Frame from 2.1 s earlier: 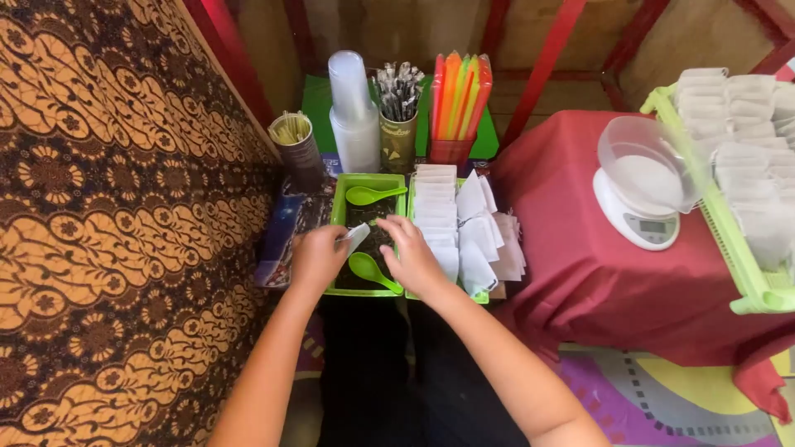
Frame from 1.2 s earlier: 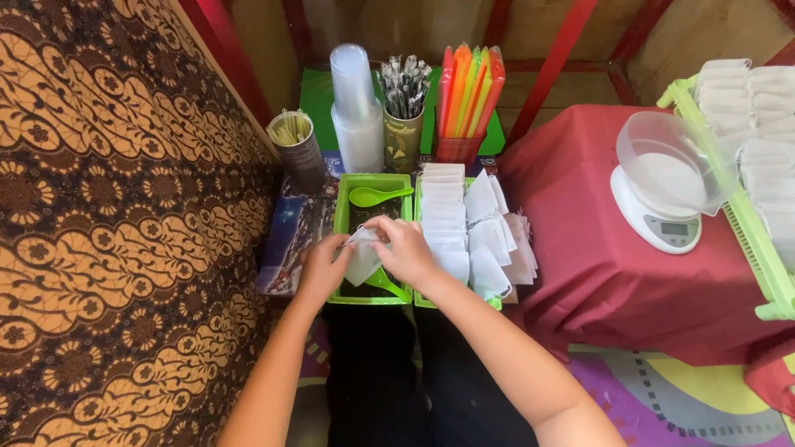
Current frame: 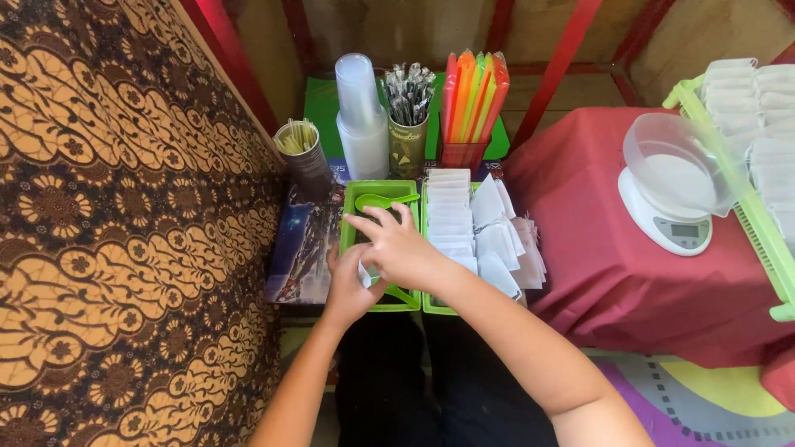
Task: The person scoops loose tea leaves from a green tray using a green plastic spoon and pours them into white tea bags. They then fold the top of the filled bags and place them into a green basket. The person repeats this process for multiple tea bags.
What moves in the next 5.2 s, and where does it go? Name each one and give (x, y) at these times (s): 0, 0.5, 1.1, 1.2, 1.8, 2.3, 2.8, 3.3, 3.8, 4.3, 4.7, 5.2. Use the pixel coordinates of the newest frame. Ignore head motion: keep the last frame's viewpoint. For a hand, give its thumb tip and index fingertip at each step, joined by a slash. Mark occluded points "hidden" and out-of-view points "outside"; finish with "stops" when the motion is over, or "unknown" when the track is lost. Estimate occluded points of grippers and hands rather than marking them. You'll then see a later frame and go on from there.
white tea bag: (368, 273) (338, 256) (341, 257) (341, 257) (349, 258) (354, 259) (350, 259) (344, 256) (368, 265) (376, 264) (378, 272) (379, 265)
green plastic spoon: (397, 294) (397, 294) (387, 279) (397, 269) (394, 245) (391, 272) (385, 281) (416, 253) (409, 234) (413, 236) (407, 241) (398, 250)
left hand: (389, 276)/(383, 250) (368, 260)/(344, 238) (367, 261)/(339, 243) (368, 263)/(340, 243) (373, 266)/(347, 241) (374, 264)/(353, 241) (369, 261)/(349, 241) (361, 260)/(341, 243) (378, 263)/(368, 241) stops
right hand: (376, 261)/(372, 268) (380, 244)/(371, 246) (403, 282)/(409, 279) (403, 271)/(403, 261) (395, 254)/(393, 243) (400, 264)/(397, 262) (394, 279)/(392, 277) (437, 246)/(429, 245) (431, 222)/(420, 222) (434, 225)/(422, 224) (420, 240)/(409, 236) (412, 269)/(401, 266)

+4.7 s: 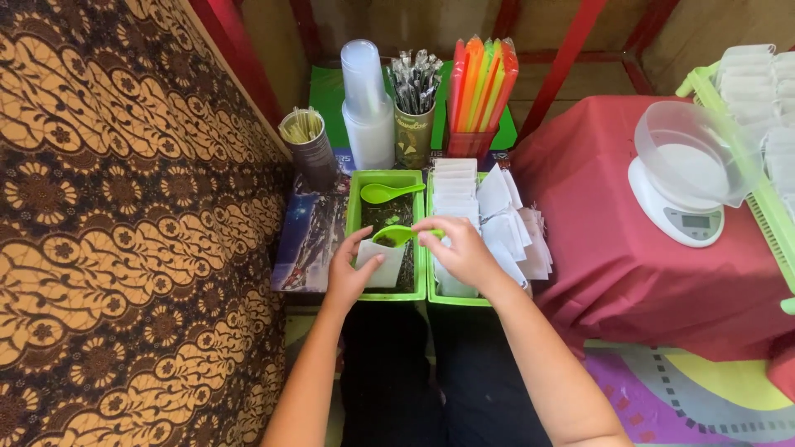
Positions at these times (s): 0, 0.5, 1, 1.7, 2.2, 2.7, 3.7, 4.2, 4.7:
white tea bag: (380, 263) (382, 256) (368, 250) (371, 249) (370, 253) (374, 251) (381, 254) (379, 262) (365, 253)
green plastic spoon: (404, 233) (395, 243) (422, 239) (404, 265) (401, 268) (423, 247) (416, 251) (399, 245) (406, 233)
left hand: (382, 260)/(371, 227) (379, 256)/(372, 230) (368, 249)/(359, 229) (362, 242)/(369, 243) (357, 240)/(361, 249) (365, 256)/(369, 243) (404, 286)/(400, 242) (397, 274)/(382, 222) (387, 260)/(365, 223)
right hand: (421, 233)/(410, 229) (412, 262)/(401, 258) (441, 247)/(433, 240) (417, 266)/(409, 262) (411, 264)/(409, 260) (450, 239)/(439, 236) (427, 247)/(417, 243) (416, 258)/(400, 251) (433, 259)/(413, 252)

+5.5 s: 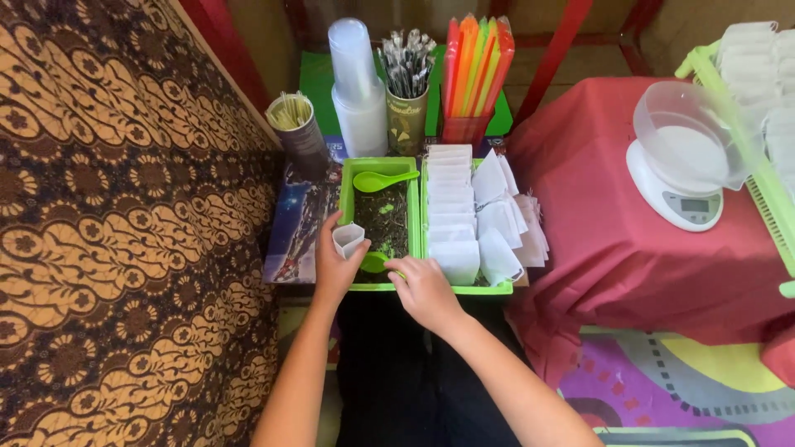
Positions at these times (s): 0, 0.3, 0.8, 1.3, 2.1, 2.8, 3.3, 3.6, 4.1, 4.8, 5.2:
white tea bag: (348, 240) (343, 239) (341, 240) (338, 241) (346, 241) (342, 244) (345, 241) (341, 240) (363, 244) (362, 249) (366, 245)
green plastic spoon: (381, 264) (377, 262) (380, 257) (376, 261) (380, 269) (388, 253) (389, 254) (409, 241) (402, 239) (374, 228) (407, 234)
left hand: (370, 243)/(340, 212) (362, 239)/(332, 213) (360, 240)/(326, 213) (348, 239)/(314, 216) (362, 244)/(322, 214) (359, 242)/(322, 219) (365, 241)/(325, 217) (360, 239)/(320, 216) (378, 254)/(350, 215) (375, 253)/(351, 214) (371, 252)/(358, 223)
right hand: (391, 275)/(384, 267) (392, 272)/(383, 266) (393, 269)/(383, 262) (387, 273)/(380, 266) (383, 275)/(382, 275) (400, 256)/(397, 254) (401, 258)/(397, 255) (427, 247)/(422, 243) (427, 241)/(419, 237) (389, 243)/(381, 239) (427, 247)/(418, 243)

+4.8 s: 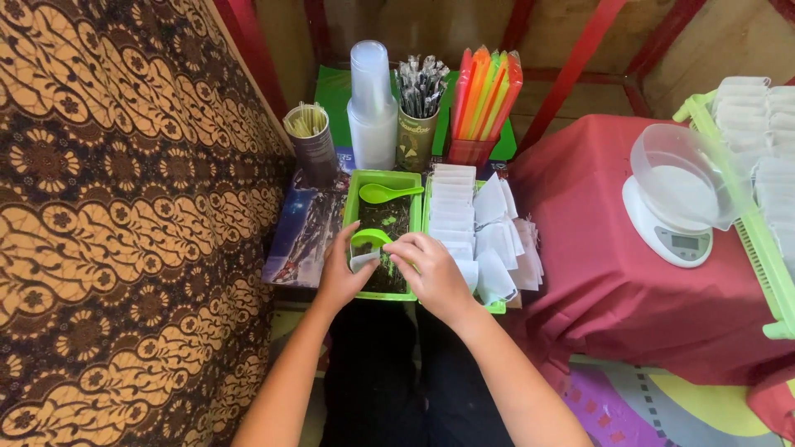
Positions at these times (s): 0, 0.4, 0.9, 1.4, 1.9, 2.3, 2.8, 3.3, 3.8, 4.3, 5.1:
white tea bag: (364, 260) (369, 256) (363, 251) (352, 250) (352, 246) (359, 248) stops
green plastic spoon: (380, 240) (410, 248) (398, 263) (397, 264) (379, 276) (406, 258) (401, 267) (393, 280) (417, 256) (393, 242) (407, 223)
left hand: (376, 265)/(357, 225) (372, 263)/(362, 234) (365, 253)/(366, 248) (349, 247)/(350, 246) (350, 249)/(350, 249) (357, 249)/(358, 249) (361, 251)/(363, 252) stops
right hand: (393, 255)/(385, 251) (428, 262)/(419, 258) (405, 269)/(403, 268) (408, 270)/(403, 266) (386, 296)/(384, 292) (407, 282)/(406, 276) (408, 282)/(403, 279) (403, 275)/(399, 275) (447, 250)/(434, 253) (414, 239)/(404, 241) (426, 248)/(411, 237)

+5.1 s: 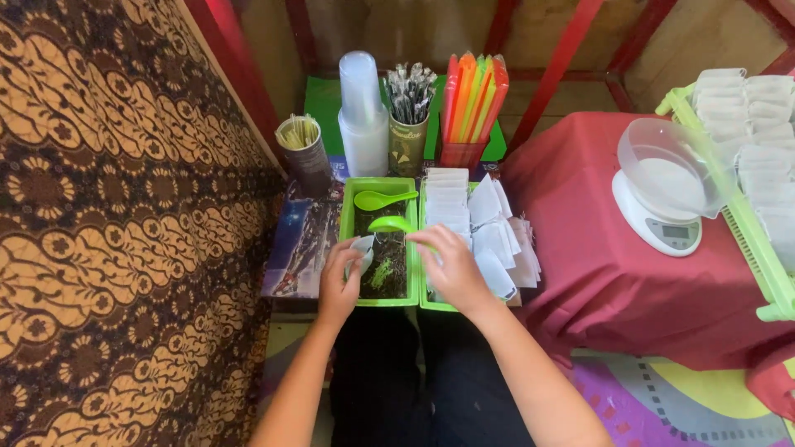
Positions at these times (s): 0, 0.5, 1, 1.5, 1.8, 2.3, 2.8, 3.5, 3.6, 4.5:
white tea bag: (361, 252) (362, 254) (360, 252) (361, 257) (352, 252) (344, 253) (349, 257) (369, 259) (373, 262) (374, 263)
green plastic spoon: (401, 225) (400, 275) (396, 276) (397, 281) (402, 242) (389, 269) (394, 276) (431, 248) (430, 240) (434, 239)
left hand: (356, 260)/(364, 259) (356, 258)/(361, 258) (353, 256)/(355, 257) (351, 255)/(353, 255) (340, 253)/(344, 254) (332, 259)/(334, 260) (338, 262)/(341, 260) (366, 260)/(369, 261) stops
right hand: (422, 248)/(406, 238) (415, 279)/(404, 279) (412, 282)/(401, 281) (408, 285)/(401, 279) (406, 256)/(400, 249) (390, 271)/(385, 270) (396, 273)/(391, 272) (454, 235)/(441, 234) (456, 227)/(440, 228) (444, 249)/(441, 237)

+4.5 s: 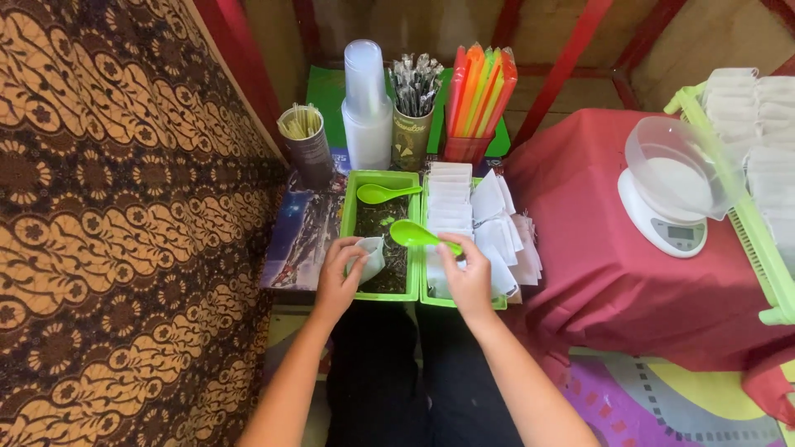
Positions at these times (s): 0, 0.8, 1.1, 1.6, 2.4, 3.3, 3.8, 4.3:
white tea bag: (369, 258) (380, 259) (378, 260) (373, 260) (374, 260) (415, 235) stops
green plastic spoon: (421, 237) (388, 285) stops
left hand: (364, 257)/(366, 259) (376, 266)/(377, 266) (374, 267)/(378, 266) (365, 258)/(369, 258) (387, 275)/(374, 252) (422, 249)/(403, 219) stops
right hand: (440, 246)/(437, 234) (402, 273)/(396, 265) (393, 262)/(388, 259) (397, 253)/(382, 251) (393, 270)/(394, 264) (427, 244)/(428, 239) (426, 255)/(428, 233) (424, 246)/(429, 253)

